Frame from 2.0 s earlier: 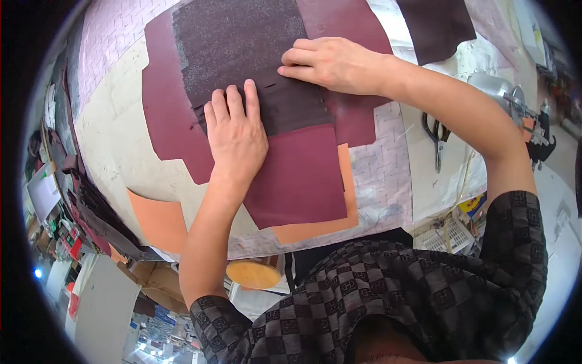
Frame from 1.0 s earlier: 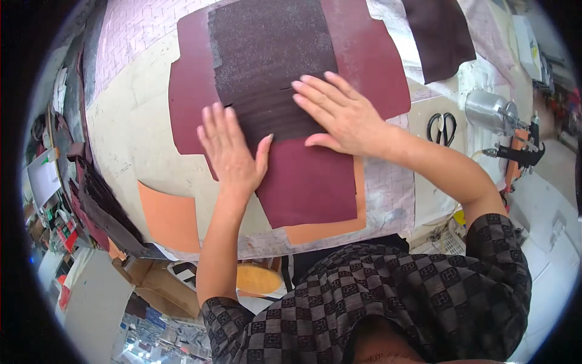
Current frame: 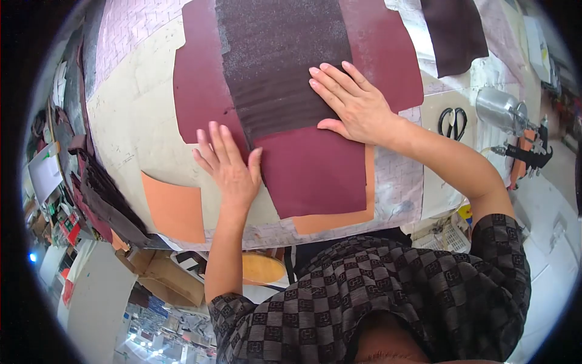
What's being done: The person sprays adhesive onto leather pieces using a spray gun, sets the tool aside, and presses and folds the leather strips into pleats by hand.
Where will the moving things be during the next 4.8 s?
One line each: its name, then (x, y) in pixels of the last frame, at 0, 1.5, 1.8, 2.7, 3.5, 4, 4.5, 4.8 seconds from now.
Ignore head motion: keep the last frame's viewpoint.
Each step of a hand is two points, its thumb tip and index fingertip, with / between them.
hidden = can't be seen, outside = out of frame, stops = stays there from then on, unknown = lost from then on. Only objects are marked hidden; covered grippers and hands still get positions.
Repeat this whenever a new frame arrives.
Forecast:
dark brown pleated leather panel: (286, 62) (284, 62) (284, 64) (295, 55) (295, 56) (287, 58) stops
left hand: (260, 147)/(224, 124) (228, 81)/(235, 72) (228, 98)/(238, 78) (279, 98)/(278, 67) (247, 86)/(227, 59) (238, 82)/(237, 63) (226, 82)/(236, 67) (218, 99)/(225, 70)
right hand: (320, 126)/(314, 80) (271, 73)/(260, 69) (276, 79)/(258, 73) (312, 70)/(291, 62) (285, 63)/(279, 55) (269, 62)/(267, 55) (281, 64)/(264, 60) (284, 69)/(264, 62)

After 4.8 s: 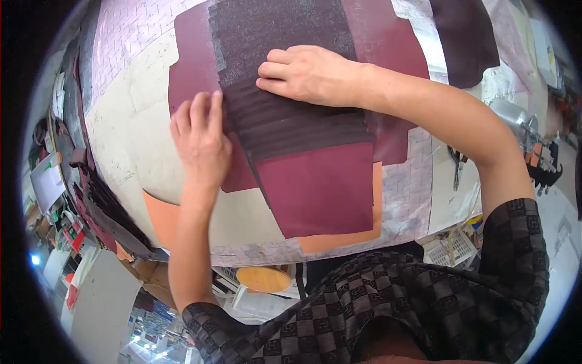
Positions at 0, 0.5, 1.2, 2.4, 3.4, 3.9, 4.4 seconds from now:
dark brown pleated leather panel: (289, 78) (291, 70) (290, 71) (289, 76) (295, 62) (288, 71) (286, 73)
left hand: (216, 123)/(222, 92) (267, 114)/(269, 75) (234, 101)/(219, 70) (216, 111)/(227, 86) (270, 97)/(283, 61) (238, 90)/(219, 56) (221, 81)/(222, 66)
right hand: (286, 89)/(264, 82) (315, 80)/(291, 70) (276, 73)/(267, 62) (282, 80)/(261, 72) (367, 60)/(345, 53) (270, 67)/(264, 58) (265, 63)/(259, 56)

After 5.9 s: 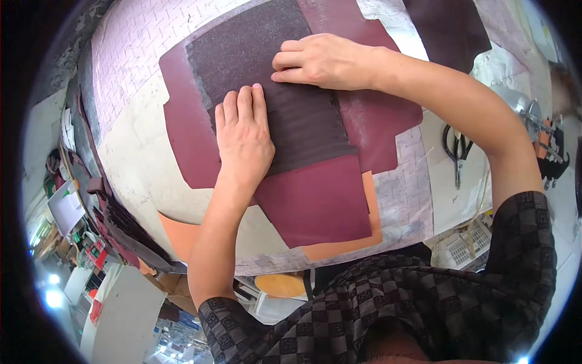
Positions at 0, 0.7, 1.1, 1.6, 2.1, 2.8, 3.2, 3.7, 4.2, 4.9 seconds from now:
left hand: (256, 120)/(257, 84) (222, 115)/(207, 88) (213, 109)/(211, 94) (204, 124)/(207, 99) (245, 114)/(245, 79) (239, 113)/(236, 83) (262, 120)/(247, 91) (226, 110)/(194, 85) (209, 101)/(205, 87) (211, 114)/(210, 86)
right hand: (300, 79)/(277, 75) (251, 89)/(245, 83) (240, 84)/(237, 82) (259, 89)/(240, 85) (281, 76)/(263, 72) (330, 51)/(303, 38) (326, 113)/(303, 77) (240, 84)/(232, 75) (233, 80)/(228, 71) (252, 83)/(233, 80)

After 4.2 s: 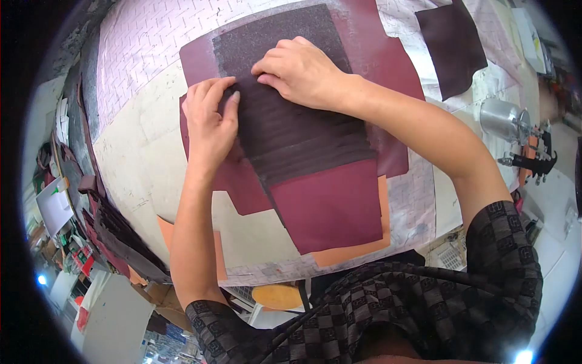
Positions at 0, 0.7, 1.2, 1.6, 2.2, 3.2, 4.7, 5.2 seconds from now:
dark brown pleated leather panel: (293, 93) (296, 92) (301, 88) (300, 88) (292, 93) (291, 92) (304, 81) (298, 86)
left hand: (234, 97)/(232, 81) (235, 110)/(239, 80) (272, 106)/(280, 66) (283, 101)/(288, 68) (287, 113)/(276, 87) (226, 84)/(230, 73) (276, 96)/(286, 59) (282, 96)/(276, 73)
right hand: (263, 77)/(259, 67) (282, 82)/(262, 77) (321, 69)/(299, 63) (375, 59)/(354, 54) (340, 91)/(328, 71) (261, 73)/(254, 69) (360, 52)/(339, 47) (311, 97)/(297, 73)

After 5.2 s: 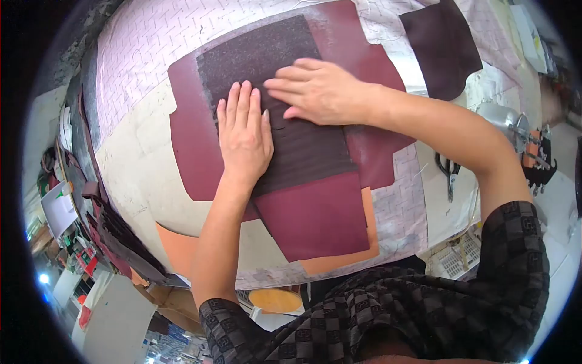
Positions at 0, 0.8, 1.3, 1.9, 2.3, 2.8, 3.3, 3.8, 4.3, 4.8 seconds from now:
left hand: (262, 113)/(255, 91) (218, 104)/(215, 85) (206, 107)/(215, 90) (238, 106)/(244, 72) (242, 103)/(252, 72) (218, 96)/(204, 66) (205, 89)/(208, 79) (195, 109)/(203, 80) (238, 99)/(249, 60) (216, 109)/(225, 75)
right hand: (289, 113)/(275, 90) (240, 87)/(238, 81) (253, 81)/(238, 79) (283, 71)/(263, 69) (341, 58)/(320, 55) (248, 73)/(242, 65) (245, 70)/(238, 65) (255, 72)/(240, 70) (278, 61)/(260, 58) (340, 47)/(317, 42)

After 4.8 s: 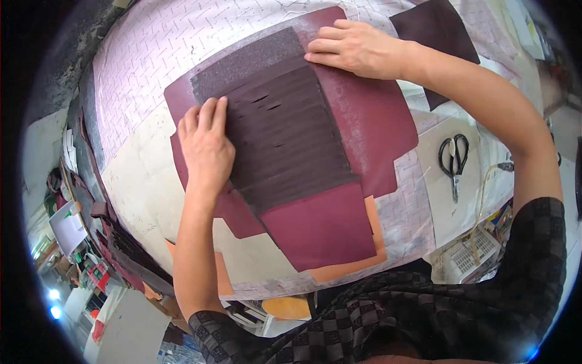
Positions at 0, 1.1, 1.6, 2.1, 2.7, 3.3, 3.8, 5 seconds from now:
left hand: (216, 131)/(221, 98) (211, 114)/(200, 80) (211, 112)/(208, 89) (195, 108)/(200, 96) (216, 115)/(219, 82) (235, 110)/(240, 72) (227, 118)/(225, 92) (196, 96)/(202, 89)
right hand: (333, 59)/(309, 56) (237, 85)/(232, 79) (232, 91)/(230, 82) (239, 84)/(226, 84) (253, 80)/(236, 78) (284, 65)/(265, 63) (295, 83)/(272, 63) (228, 73)/(224, 68)

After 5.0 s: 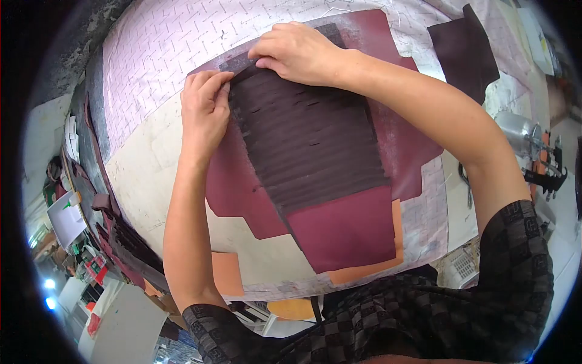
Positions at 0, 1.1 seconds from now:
dark brown pleated leather panel: (305, 116) (316, 110)
left hand: (224, 84)/(231, 76) (259, 96)/(272, 58)
right hand: (263, 62)/(258, 56) (310, 52)/(289, 50)

